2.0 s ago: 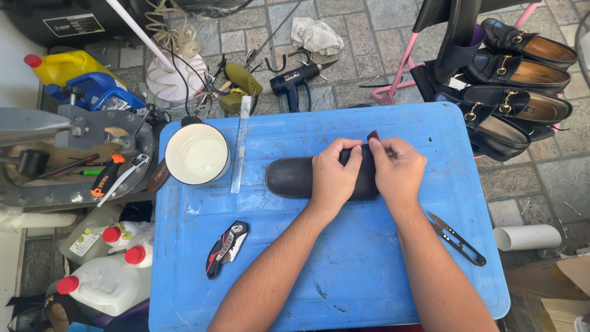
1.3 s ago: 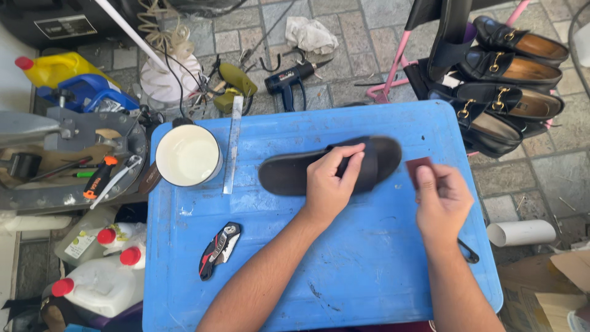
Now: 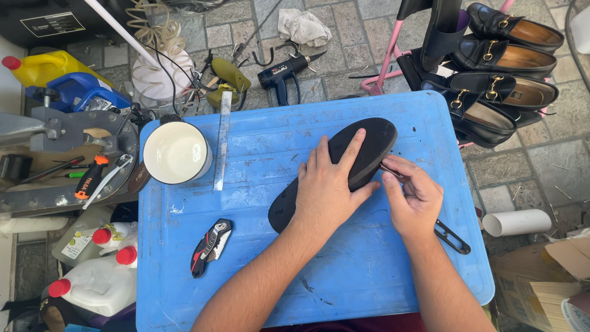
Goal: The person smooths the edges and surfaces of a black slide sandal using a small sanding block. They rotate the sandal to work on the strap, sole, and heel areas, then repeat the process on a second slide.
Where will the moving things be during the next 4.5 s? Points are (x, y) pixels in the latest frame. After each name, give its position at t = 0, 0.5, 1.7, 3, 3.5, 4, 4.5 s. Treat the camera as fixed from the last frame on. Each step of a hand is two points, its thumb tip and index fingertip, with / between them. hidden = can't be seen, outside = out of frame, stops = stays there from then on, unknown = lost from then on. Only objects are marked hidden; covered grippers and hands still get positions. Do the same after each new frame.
black slide sandal: (333, 174) (334, 174) (333, 173) (333, 175) (333, 178) (331, 176) (312, 172)
small reddish-brown sanding piece: (387, 169) (385, 166) (385, 161) (385, 162) (392, 169) (399, 176) (405, 183)
left hand: (376, 190)/(362, 129) (379, 188)/(362, 127) (376, 190)/(362, 127) (377, 191)/(361, 130) (380, 195)/(364, 133) (376, 194)/(361, 132) (338, 156)/(344, 152)
right hand: (386, 173)/(387, 161) (386, 173)/(384, 164) (388, 167)/(386, 159) (387, 168)/(385, 161) (390, 171)/(386, 163) (389, 172)/(384, 165) (418, 165)/(407, 172)

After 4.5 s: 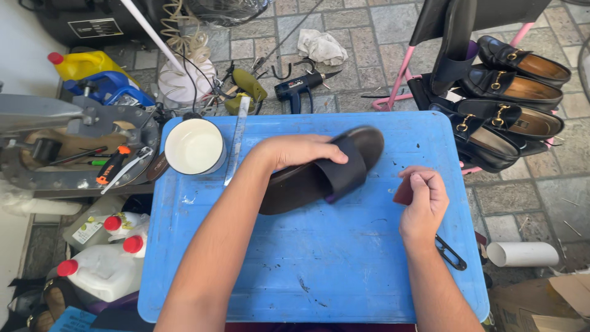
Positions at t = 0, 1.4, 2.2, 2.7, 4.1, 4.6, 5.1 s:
black slide sandal: (318, 172) (323, 142) (322, 142) (317, 145) (328, 152) stops
small reddish-brown sanding piece: (406, 191) (380, 193) (384, 175) (386, 165) (373, 149) (374, 145) (373, 141)
left hand: (343, 158)/(350, 158) (346, 113)/(345, 107) (345, 115)/(343, 100) (342, 123)/(337, 116) (365, 142)/(356, 141) stops
right hand: (418, 175)/(408, 181) (356, 198)/(375, 191) (389, 190)/(386, 185) (388, 163)/(386, 169) (370, 154)/(373, 158) (371, 146)/(373, 153) (370, 145)/(374, 151)

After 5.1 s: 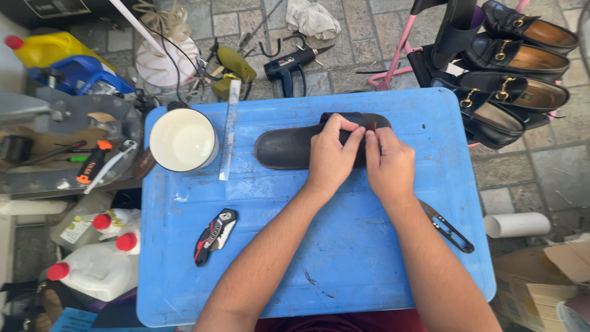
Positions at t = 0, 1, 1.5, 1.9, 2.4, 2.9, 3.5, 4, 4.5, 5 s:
black slide sandal: (324, 145) (321, 137) (344, 155) (342, 158) (334, 162) (336, 156) (350, 166) (332, 194) (299, 119) (321, 130)
small reddish-brown sanding piece: (372, 128) (385, 154) (406, 145) (399, 145) (397, 146) (403, 148) (408, 148) (378, 168) (396, 170) (369, 159)
left hand: (362, 130)/(354, 129) (308, 175)/(281, 122) (356, 213)/(317, 179) (358, 222)/(324, 190) (352, 220)/(312, 188) (349, 217)/(308, 178) (346, 239)/(329, 207) (318, 200)/(314, 156) (288, 156)/(270, 141) (282, 168)/(284, 162)
right hand: (369, 133)/(373, 138) (345, 164)/(381, 146) (373, 148)/(396, 141) (361, 160)/(388, 141) (365, 159)/(388, 142) (371, 149)/(393, 142) (382, 148)/(397, 144) (347, 182)/(369, 167) (373, 157)/(385, 162) (339, 174)/(366, 156)

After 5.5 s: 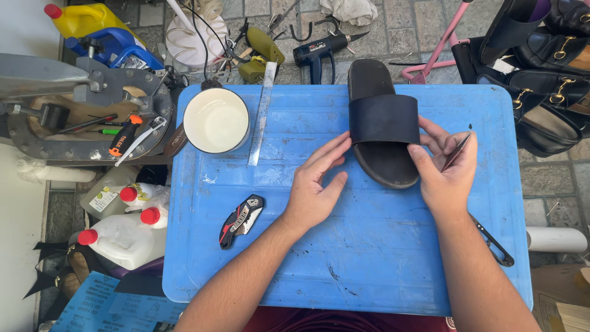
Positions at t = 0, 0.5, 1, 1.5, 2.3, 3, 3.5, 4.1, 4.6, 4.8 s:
black slide sandal: (383, 123) (386, 126) (383, 127) (359, 128) (347, 138) stops
small reddish-brown sanding piece: (456, 152) (463, 156) (457, 158) (437, 147) (407, 160) (398, 144) (378, 173) (397, 144) (396, 149) (398, 143)
left hand: (344, 175)/(351, 139) (351, 178)/(352, 143) (372, 157)/(383, 142) (390, 133)/(372, 118) (374, 125)/(354, 106) (379, 129)/(379, 116) (376, 125)/(376, 108) (379, 129)/(378, 111) stops
right hand: (413, 147)/(447, 147) (420, 146)/(454, 151) (414, 148)/(448, 151) (399, 159)/(428, 148) (418, 146)/(414, 160) (405, 135)/(412, 136) (384, 169)/(388, 168) (406, 137)/(425, 134) (402, 142)/(403, 136) (405, 136)/(406, 133)

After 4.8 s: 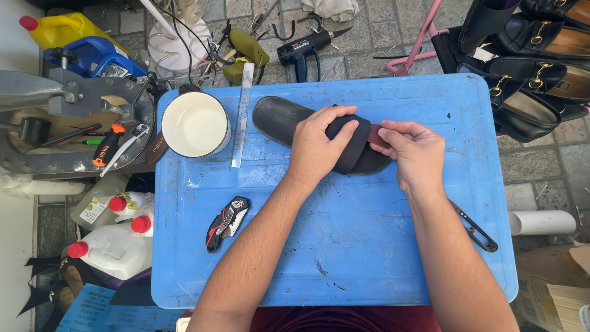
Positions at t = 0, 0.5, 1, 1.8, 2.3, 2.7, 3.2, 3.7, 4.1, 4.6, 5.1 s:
small reddish-brown sanding piece: (378, 136) (374, 145) (368, 153) (372, 149) (377, 145) (369, 154) (363, 167) (373, 151) (365, 163) (370, 158) (365, 170)
right hand: (384, 127)/(385, 125) (378, 141)/(385, 137) (372, 150)/(381, 146) (375, 147)/(382, 137) (378, 145)/(389, 130) (371, 157)/(385, 146) (362, 169)/(373, 152) (381, 148)/(394, 132) (367, 158)/(378, 139) (369, 153)/(372, 140) (363, 160)/(369, 152)

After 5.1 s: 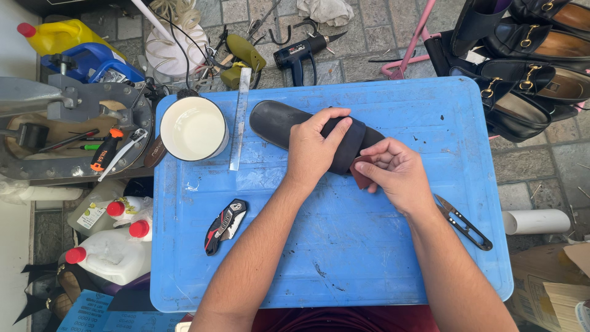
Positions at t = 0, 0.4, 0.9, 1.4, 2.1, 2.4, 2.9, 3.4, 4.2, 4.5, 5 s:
black slide sandal: (320, 138) (319, 139) (320, 138) (323, 138) (320, 137) (322, 138) (321, 138) (321, 138) (321, 139) (318, 142) (324, 154)
small reddish-brown sanding piece: (361, 173) (361, 172) (354, 183) (375, 143) (371, 153) (374, 142) (370, 147) (367, 160) (354, 181) (389, 156) (398, 147)
left hand: (348, 121)/(347, 112) (348, 121)/(346, 112) (349, 120)/(347, 110) (350, 123)/(348, 117) (347, 121)/(345, 114) (350, 124)/(347, 116) (348, 121)/(346, 115) (347, 121)/(345, 115) (347, 125)/(346, 116) (302, 127)/(303, 95) (313, 184)/(304, 137)
right hand: (360, 164)/(366, 156) (363, 162)/(370, 155) (350, 176)/(359, 172) (376, 132)/(385, 125) (369, 141)/(378, 134) (374, 126)/(382, 123) (371, 134)/(385, 127) (368, 152)/(383, 149) (358, 181)/(365, 178) (391, 159)/(388, 146) (400, 150)/(389, 140)

